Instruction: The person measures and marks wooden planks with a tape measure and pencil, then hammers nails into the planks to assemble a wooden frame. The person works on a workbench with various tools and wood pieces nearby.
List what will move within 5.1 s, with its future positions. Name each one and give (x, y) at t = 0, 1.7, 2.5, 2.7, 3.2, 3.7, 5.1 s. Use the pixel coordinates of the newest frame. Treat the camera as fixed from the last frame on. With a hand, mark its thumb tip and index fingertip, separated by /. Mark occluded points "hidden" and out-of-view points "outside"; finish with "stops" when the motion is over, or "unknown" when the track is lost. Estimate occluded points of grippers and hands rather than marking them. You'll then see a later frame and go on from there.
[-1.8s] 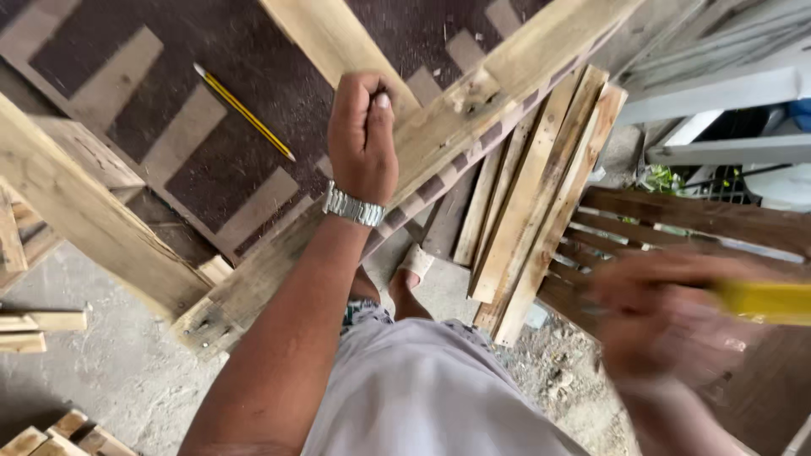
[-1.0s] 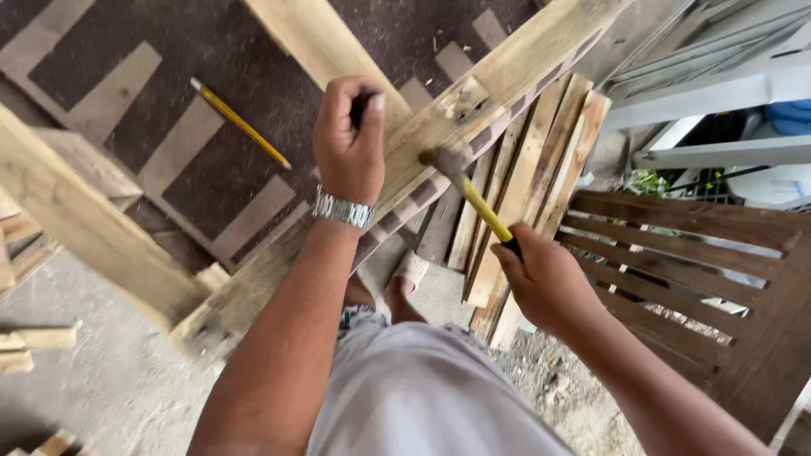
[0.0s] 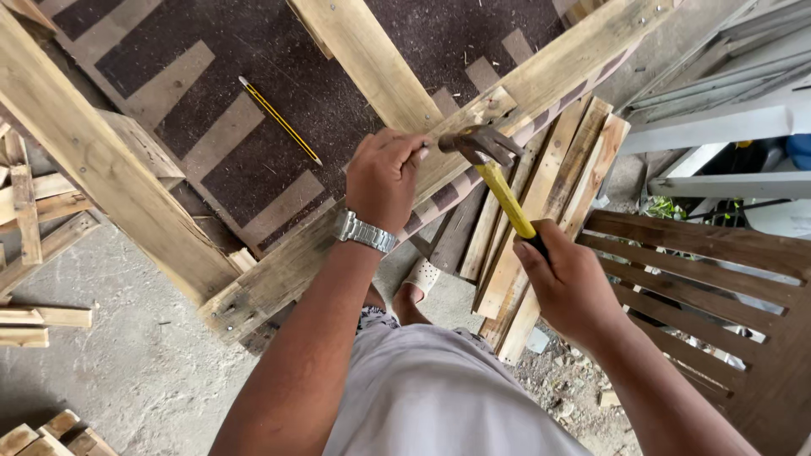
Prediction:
claw hammer with yellow and black handle: (507, 200) (510, 198) (573, 182) (489, 179) (510, 197) (570, 203) (497, 216)
left hand: (421, 144)/(423, 141) (362, 125)/(361, 111) (365, 123)/(366, 117) (362, 120)/(363, 112) (391, 126)/(386, 125) (442, 161)/(442, 158) (376, 132)/(379, 115)
right hand: (523, 250)/(536, 262) (530, 238)/(526, 234) (532, 238)/(532, 231) (510, 235)/(516, 239) (513, 226)/(517, 234) (559, 255)/(565, 264) (531, 270)/(538, 280)

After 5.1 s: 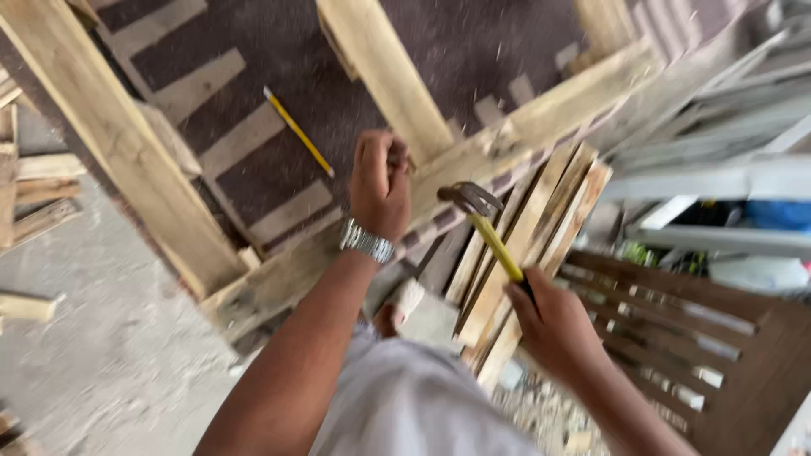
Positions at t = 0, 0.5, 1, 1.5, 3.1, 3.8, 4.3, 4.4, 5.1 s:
claw hammer with yellow and black handle: (495, 244) (626, 339) (515, 231) (478, 221) (205, 20) outside stops
left hand: (395, 156)/(401, 141) (394, 165)/(403, 151) (389, 160)/(400, 146) (412, 150)/(413, 146) unknown
right hand: (524, 297)/(529, 307) (530, 280)/(531, 290) (526, 275)/(525, 274) (483, 272)/(494, 274) (71, 33)/outside outside outside (27, 37)/(76, 43) outside

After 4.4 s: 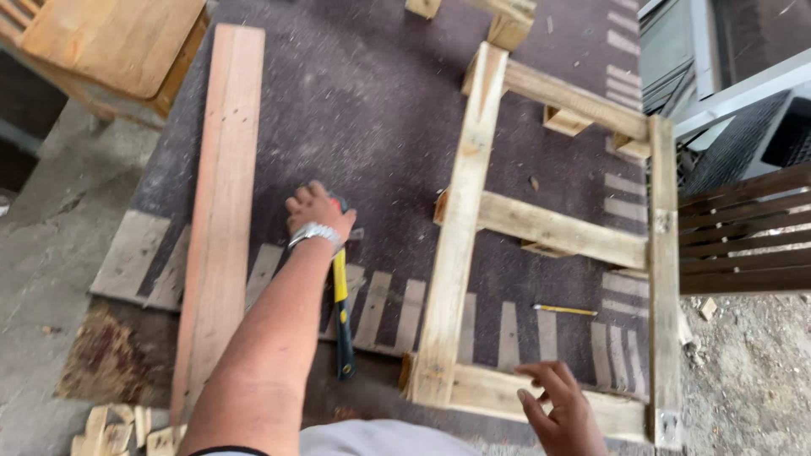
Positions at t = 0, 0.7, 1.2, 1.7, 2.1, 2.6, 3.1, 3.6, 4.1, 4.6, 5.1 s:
black and red tape measure with yellow blade: (333, 205) (394, 368) (363, 318) (367, 358) (326, 385) (369, 345) (377, 343) (399, 334) (407, 336) (406, 339) (411, 334)
left hand: (362, 210)/(307, 177) (403, 339)/(398, 315) (369, 325)/(362, 287) (374, 335)/(388, 329) (352, 367)/(357, 384) (387, 305)/(388, 318) (400, 300)/(394, 308) (412, 285)/(410, 298) (420, 287)/(419, 304) (423, 299)/(427, 302) (432, 286)/(438, 294)
right hand: (516, 391)/(514, 371) (397, 330)/(391, 333) (375, 313)/(378, 309) (388, 307)/(391, 318) (525, 128)/(519, 135) (489, 190)/(496, 178) (489, 197)/(491, 194) (488, 196)/(491, 196) (487, 195)/(491, 196) (488, 197)/(492, 198) (490, 201)/(493, 199)

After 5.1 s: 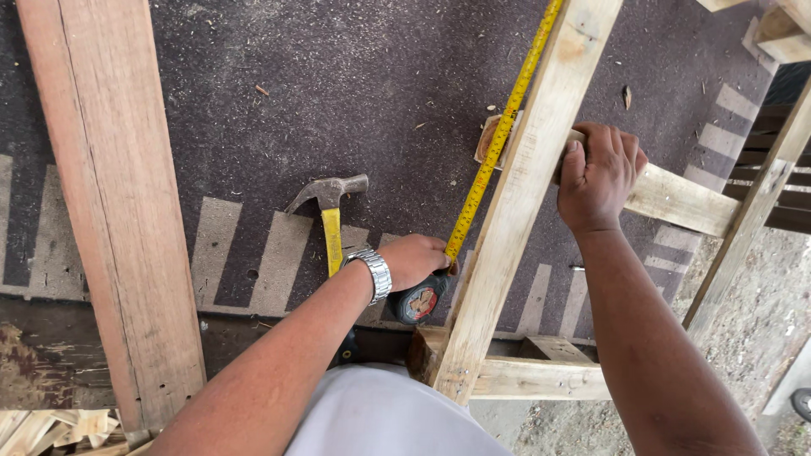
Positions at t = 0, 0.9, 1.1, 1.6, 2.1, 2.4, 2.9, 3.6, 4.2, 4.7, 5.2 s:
black and red tape measure with yellow blade: (418, 298) (311, 235) (245, 206) (135, 179) (398, 319) (411, 313) (414, 281) (417, 311) (434, 293) (444, 280) (435, 295)
left hand: (458, 259)/(461, 260) (337, 211)/(338, 221) (274, 186)/(265, 200) (175, 160)/(158, 179) (426, 257)/(434, 276) (442, 256)/(445, 274) (432, 243)/(433, 259) (437, 279)/(436, 292) (453, 261)/(452, 274) (459, 249)/(460, 263) (460, 251)/(461, 265)
right hand: (569, 136)/(570, 128) (570, 143)/(572, 135) (570, 144)/(571, 135) (569, 143)/(570, 138) (571, 140)/(577, 134) (575, 141)/(581, 135) (578, 139)/(586, 145) (586, 135)/(593, 114) outside outside outside

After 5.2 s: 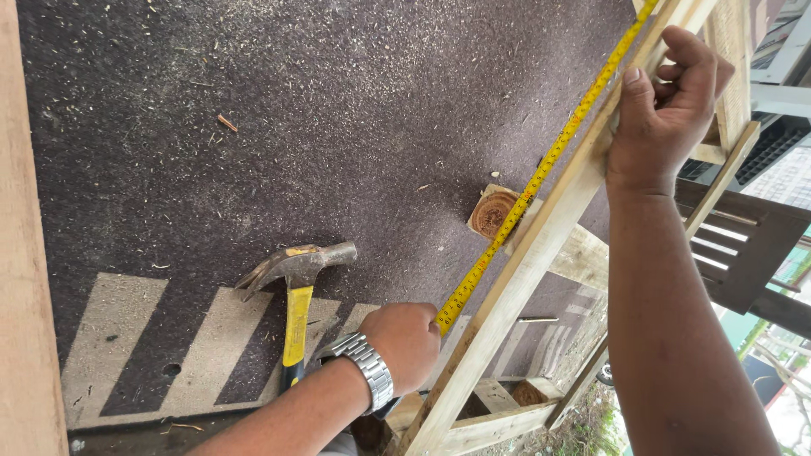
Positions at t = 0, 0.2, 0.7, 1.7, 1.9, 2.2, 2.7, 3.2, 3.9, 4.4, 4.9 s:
black and red tape measure with yellow blade: (400, 374) (404, 373) (394, 357) (408, 359) stops
left hand: (434, 328)/(429, 336) (436, 329)/(431, 338) (419, 322)/(410, 323) (435, 323)/(427, 330) stops
right hand: (630, 79)/(661, 41) (632, 145)/(668, 79) (533, 275)/(589, 176) (521, 261)/(589, 168) (520, 262)/(590, 170) (520, 262)/(588, 170) (527, 262)/(585, 172) (527, 258)/(584, 172) stops

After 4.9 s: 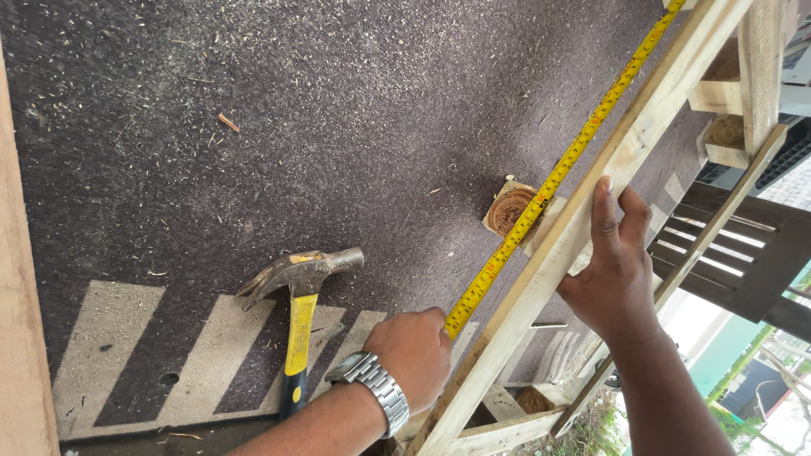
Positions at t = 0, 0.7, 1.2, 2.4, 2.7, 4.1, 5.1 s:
black and red tape measure with yellow blade: (418, 367) (386, 376) (355, 376) stops
yellow pencil: (549, 326) (549, 326) (549, 326) (549, 326) (549, 326) (633, 224) (625, 230)
left hand: (445, 334)/(438, 342) (413, 333)/(410, 337) (383, 367)/(341, 280) (517, 277)/(539, 224) (517, 276)/(548, 228) (516, 283)/(558, 240) (509, 277)/(544, 231)
right hand: (543, 260)/(603, 176) (542, 262)/(602, 176) (537, 261)/(590, 175) (534, 270)/(609, 185) (591, 323)/(598, 301) (620, 236)/(612, 228) (606, 238)/(603, 234)

